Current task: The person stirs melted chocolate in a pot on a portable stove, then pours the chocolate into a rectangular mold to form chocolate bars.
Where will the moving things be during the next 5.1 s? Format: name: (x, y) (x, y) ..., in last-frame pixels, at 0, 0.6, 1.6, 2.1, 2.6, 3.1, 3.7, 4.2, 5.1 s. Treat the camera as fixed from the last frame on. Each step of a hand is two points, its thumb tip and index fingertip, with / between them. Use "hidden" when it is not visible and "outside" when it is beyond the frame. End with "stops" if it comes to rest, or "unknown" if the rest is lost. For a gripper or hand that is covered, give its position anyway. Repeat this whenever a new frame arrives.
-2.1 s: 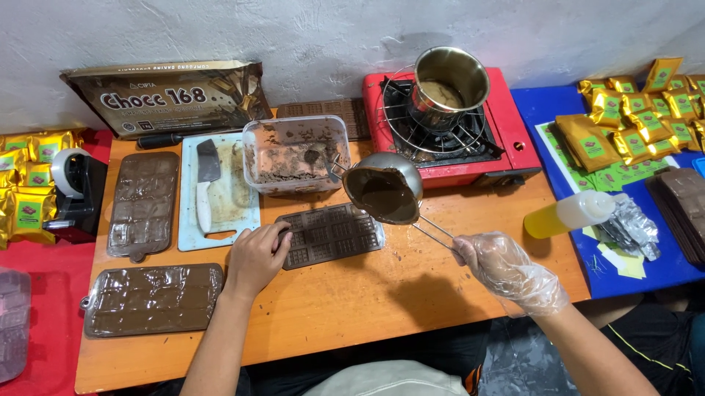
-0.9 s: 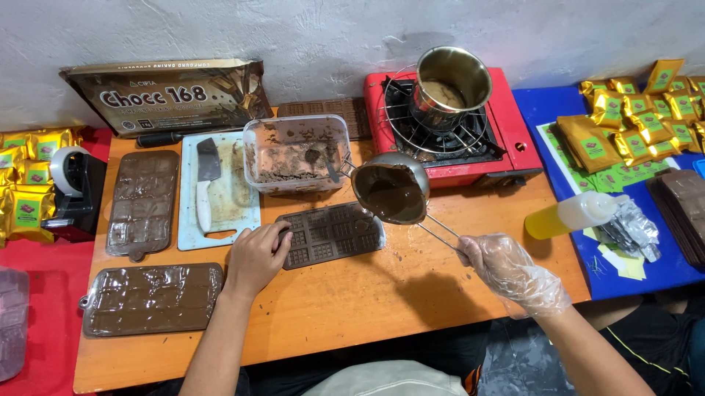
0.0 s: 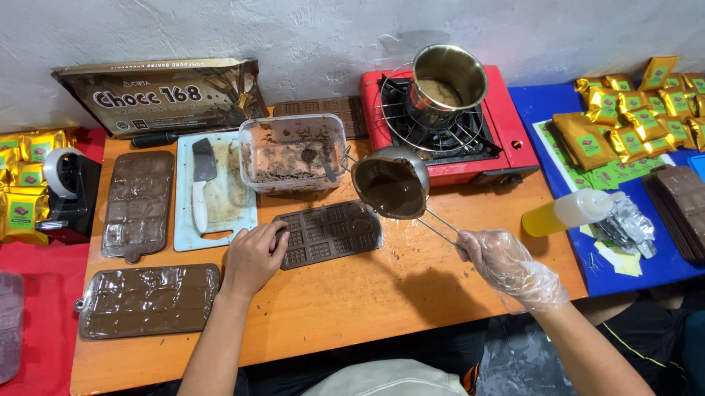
steel melting pot with wire handle: (391, 184) (402, 169) (391, 183) (385, 205) (383, 207) (383, 209) (384, 209) (392, 208) (392, 208)
left hand: (287, 234)/(284, 230) (289, 237)/(285, 228) (287, 237)/(281, 216) stops
right hand: (462, 236)/(468, 260) (475, 213)/(476, 256) (470, 229)/(472, 262) (463, 253)/(470, 277) (462, 256)/(468, 276) (461, 258)/(467, 277) (462, 257)/(469, 278) (467, 258)/(477, 280) (467, 259)/(475, 281)

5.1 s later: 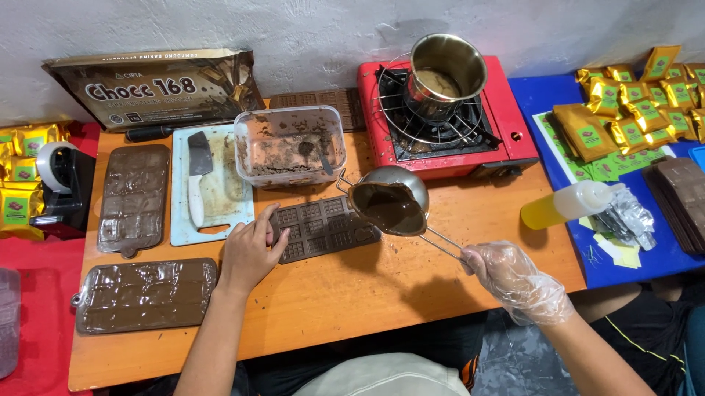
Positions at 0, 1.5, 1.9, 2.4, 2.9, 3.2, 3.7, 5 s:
steel melting pot with wire handle: (390, 200) (395, 190) (389, 194) (383, 199) (379, 200) (376, 202) (373, 201) (404, 187)
right hand: (465, 251)/(473, 274) (473, 227)/(478, 263) (466, 238)/(472, 267) (460, 246)/(467, 268) (457, 248)/(464, 269) (454, 249)/(460, 268) (452, 248)/(459, 268) (481, 224)/(479, 264)

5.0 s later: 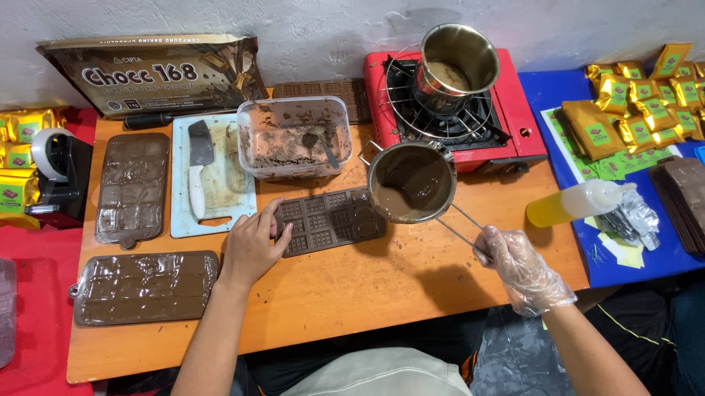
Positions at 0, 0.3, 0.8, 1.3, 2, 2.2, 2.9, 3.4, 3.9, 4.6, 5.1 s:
steel melting pot with wire handle: (412, 183) (425, 166) (405, 151) (374, 156) (367, 156) (366, 156) (363, 155) (362, 156) (358, 154) (362, 153) (367, 152)
right hand: (490, 223)/(487, 263) (502, 209)/(499, 255) (482, 198)/(479, 243) (451, 209)/(451, 233) (443, 212)/(449, 236) (442, 212)/(448, 234) (440, 211)/(447, 233) (437, 212)/(446, 234) (434, 209)/(442, 232) (438, 208)/(445, 233) (442, 208)/(450, 233)

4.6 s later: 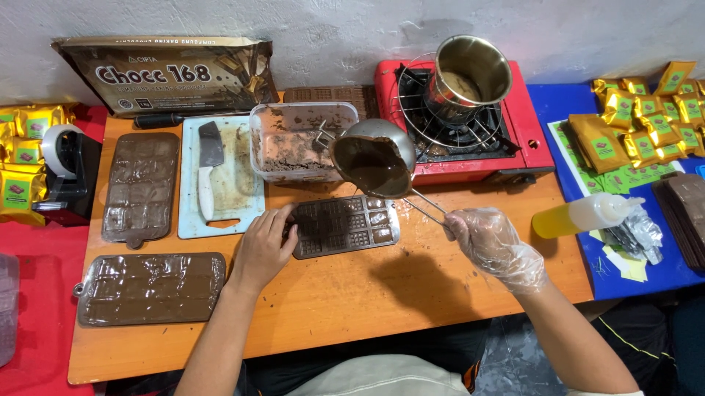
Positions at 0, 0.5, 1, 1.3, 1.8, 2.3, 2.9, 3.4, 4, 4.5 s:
steel melting pot with wire handle: (374, 160) (380, 159) (378, 158) (379, 158) (382, 157) (384, 158) (382, 163) (379, 159) (376, 158) (390, 154)
right hand: (450, 217)/(456, 242) (454, 218)/(461, 242) (452, 218)/(459, 241) (453, 218)/(461, 242) (456, 218)/(462, 240) (457, 221)/(463, 241) (456, 224)/(463, 244) (455, 221)/(459, 244) (452, 216)/(457, 242) (462, 208)/(458, 238)

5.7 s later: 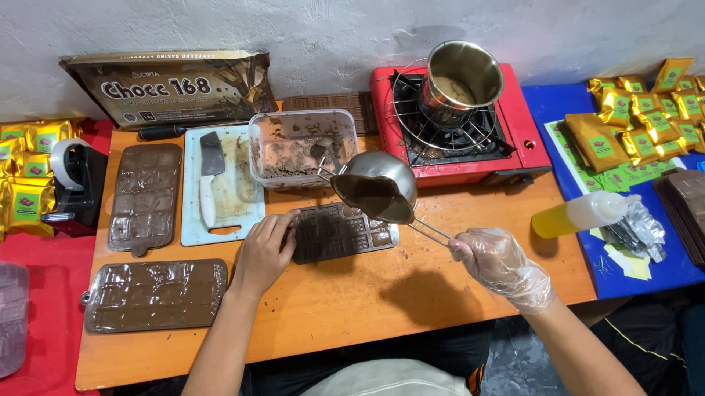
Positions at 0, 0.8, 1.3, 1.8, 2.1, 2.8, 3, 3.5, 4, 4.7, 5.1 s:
steel melting pot with wire handle: (376, 187) (374, 194) (373, 193) (370, 188) (370, 187) (379, 188) (382, 180) (395, 171) (401, 173) (373, 216) (370, 217)
right hand: (455, 243)/(460, 260) (453, 254)/(464, 266) (450, 252)/(461, 263) (446, 247)/(456, 260) (447, 246)/(456, 259) (455, 246)/(464, 260) (457, 235)/(461, 258) (468, 217)/(462, 251) (479, 224)/(473, 255) (454, 269)/(465, 277) (449, 272)/(464, 278)

